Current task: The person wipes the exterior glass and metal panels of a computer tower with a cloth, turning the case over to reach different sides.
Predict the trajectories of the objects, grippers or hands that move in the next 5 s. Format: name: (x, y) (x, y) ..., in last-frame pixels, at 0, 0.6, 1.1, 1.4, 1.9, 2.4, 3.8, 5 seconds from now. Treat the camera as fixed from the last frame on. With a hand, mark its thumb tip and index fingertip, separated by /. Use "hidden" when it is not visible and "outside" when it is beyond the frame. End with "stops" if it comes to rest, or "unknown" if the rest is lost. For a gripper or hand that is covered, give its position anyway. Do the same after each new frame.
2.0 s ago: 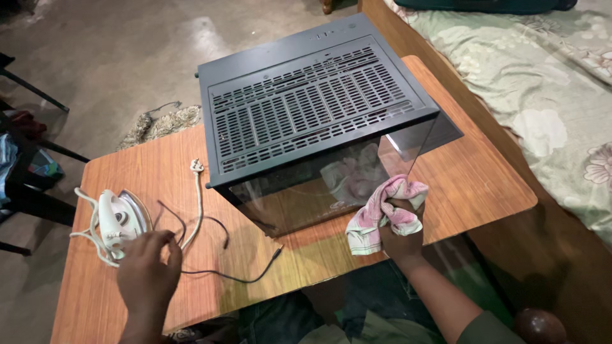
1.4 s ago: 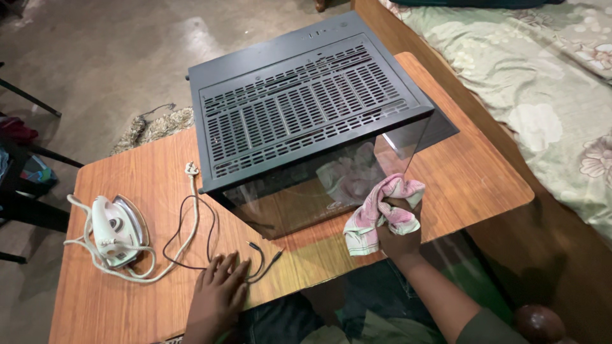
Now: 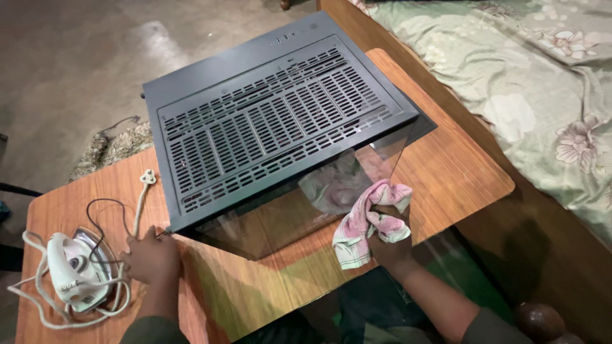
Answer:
pink and white checked cloth: (371, 222) (370, 221) (370, 223) (367, 220) (277, 225) (404, 184) (266, 260) (395, 175)
thin black cable: (107, 234) (105, 229) (85, 249) stops
left hand: (163, 236)/(154, 227) (165, 232)/(140, 226) (157, 185)/(149, 168) (183, 159)/(173, 124) (204, 164)/(186, 129) (206, 160)/(187, 127) (204, 163)/(188, 128) (147, 179)/(157, 140)
right hand: (369, 226)/(367, 214) (369, 225)/(369, 212) (367, 227)/(368, 211) (355, 228)/(370, 200) (278, 244)/(278, 225) (347, 209)/(355, 191) (265, 290)/(249, 280) (393, 155)/(397, 142)

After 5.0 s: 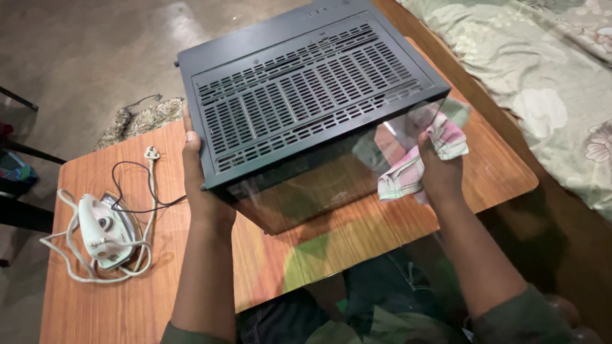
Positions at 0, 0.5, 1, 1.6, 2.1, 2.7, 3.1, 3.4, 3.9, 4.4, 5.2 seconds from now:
black computer tower: (308, 117) (310, 114) (301, 120) (299, 116) (293, 119) (294, 129) (285, 129) stops
pink and white checked cloth: (423, 158) (428, 122) (427, 94) (397, 144) (400, 106) (379, 64) (398, 64) (486, 143) (355, 217) (322, 224) (297, 254)
left hand: (188, 136)/(195, 104) (226, 157)/(204, 127) (227, 186)/(193, 170) (159, 111)/(194, 104) (167, 150)/(189, 144) (198, 195)/(212, 163) (183, 180)/(169, 148) (197, 112)/(156, 83) (226, 122)/(178, 89) stops
right hand: (422, 136)/(426, 124) (426, 107)/(421, 97) (430, 75)/(436, 61) (380, 140)/(395, 109) (384, 119)/(376, 99) (356, 89)/(351, 85) (390, 79)/(389, 70) (414, 139)/(419, 125) (339, 220)/(338, 209) (307, 261)/(304, 245) (298, 275)/(288, 247)

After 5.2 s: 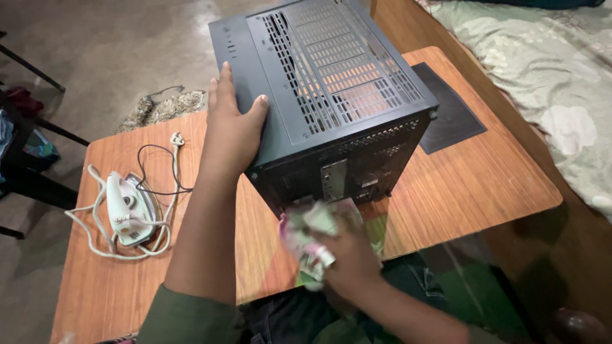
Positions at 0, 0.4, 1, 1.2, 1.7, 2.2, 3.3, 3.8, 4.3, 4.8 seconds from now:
pink and white checked cloth: (314, 237) (314, 194) (387, 165) (362, 201) (394, 168) (426, 201) (360, 233) (381, 214) (397, 211) (346, 238)
left hand: (263, 99)/(219, 63) (262, 104)/(217, 65) (261, 103)/(214, 63) (260, 103)/(214, 63) (260, 103)/(213, 62) (261, 101)/(215, 61) (257, 96)/(214, 52) (256, 101)/(212, 58) (256, 100)/(215, 59) (258, 98)/(232, 56)
right hand: (313, 258)/(305, 229) (287, 231)/(291, 217) (363, 188)/(365, 168) (340, 224)/(344, 206) (375, 205)/(379, 191) (414, 208)/(414, 190) (360, 234)/(360, 207) (385, 215)/(395, 191) (405, 207)/(407, 185) (346, 237)/(351, 209)

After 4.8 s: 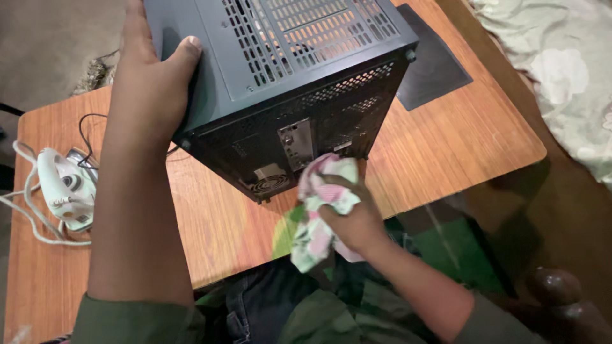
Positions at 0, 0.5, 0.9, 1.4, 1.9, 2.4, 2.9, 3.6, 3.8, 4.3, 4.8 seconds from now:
pink and white checked cloth: (323, 208) (305, 158) (387, 162) (272, 220) (251, 209) (317, 144) (343, 205) (333, 236) (305, 214) (297, 224) (355, 257)
left hand: (194, 46)/outside (189, 34)/outside (198, 44)/outside (203, 48)/outside (201, 53)/(159, 15) (195, 55)/(160, 19) (137, 64)/(94, 18) (352, 313)/(356, 231) (331, 269)/(324, 218) (240, 221)/(299, 188) (328, 258)/(352, 211)
right hand: (323, 208)/(328, 177) (297, 195)/(302, 151) (377, 171)/(386, 140) (272, 234)/(257, 206) (235, 243)/(231, 228) (302, 194)/(309, 160) (345, 222)/(337, 190) (334, 225)/(322, 158) (366, 174)/(349, 85) (333, 244)/(339, 153) (405, 237)/(371, 210)

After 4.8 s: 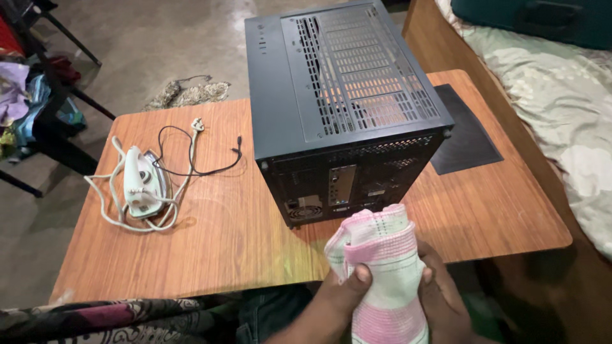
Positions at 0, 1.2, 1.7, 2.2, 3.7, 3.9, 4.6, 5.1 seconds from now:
pink and white checked cloth: (381, 272) (311, 259) (179, 73) (227, 57) (249, 156) (259, 171) (287, 167) (321, 175)
left hand: (364, 261)/(383, 235) (312, 275)/(331, 251) (192, 91)/(185, 60) (236, 29)/(237, 17) (229, 146)/(231, 127) (237, 163)/(235, 142) (310, 178)/(275, 164) (327, 180)/(313, 161)
right hand: (425, 264)/(397, 240) (423, 206)/(460, 157) (420, 167)/(466, 130) (384, 166)/(438, 139) (450, 74)/(424, 69) (442, 58)/(422, 57) (469, 129)/(454, 93) (474, 133)/(453, 97)

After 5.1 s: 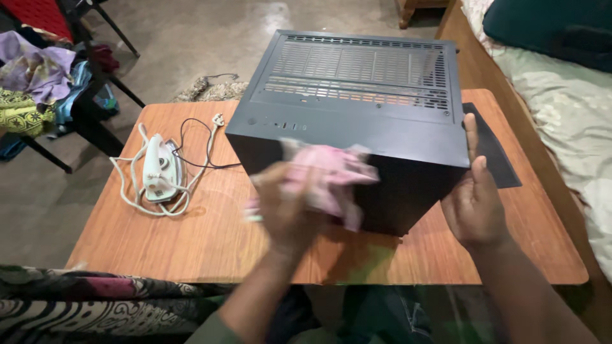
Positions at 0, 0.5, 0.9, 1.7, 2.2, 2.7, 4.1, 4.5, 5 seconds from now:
pink and white checked cloth: (320, 182) (371, 192) (298, 192) (290, 218) (377, 239) (266, 211) (352, 206) (250, 182) (359, 217)
left hand: (326, 188)/(312, 167) (419, 215)/(396, 193) (315, 196)/(305, 179) (298, 226)/(288, 204) (406, 275)/(417, 242) (273, 215)/(259, 200) (370, 222)/(372, 204) (266, 193)/(248, 167) (378, 235)/(387, 213)

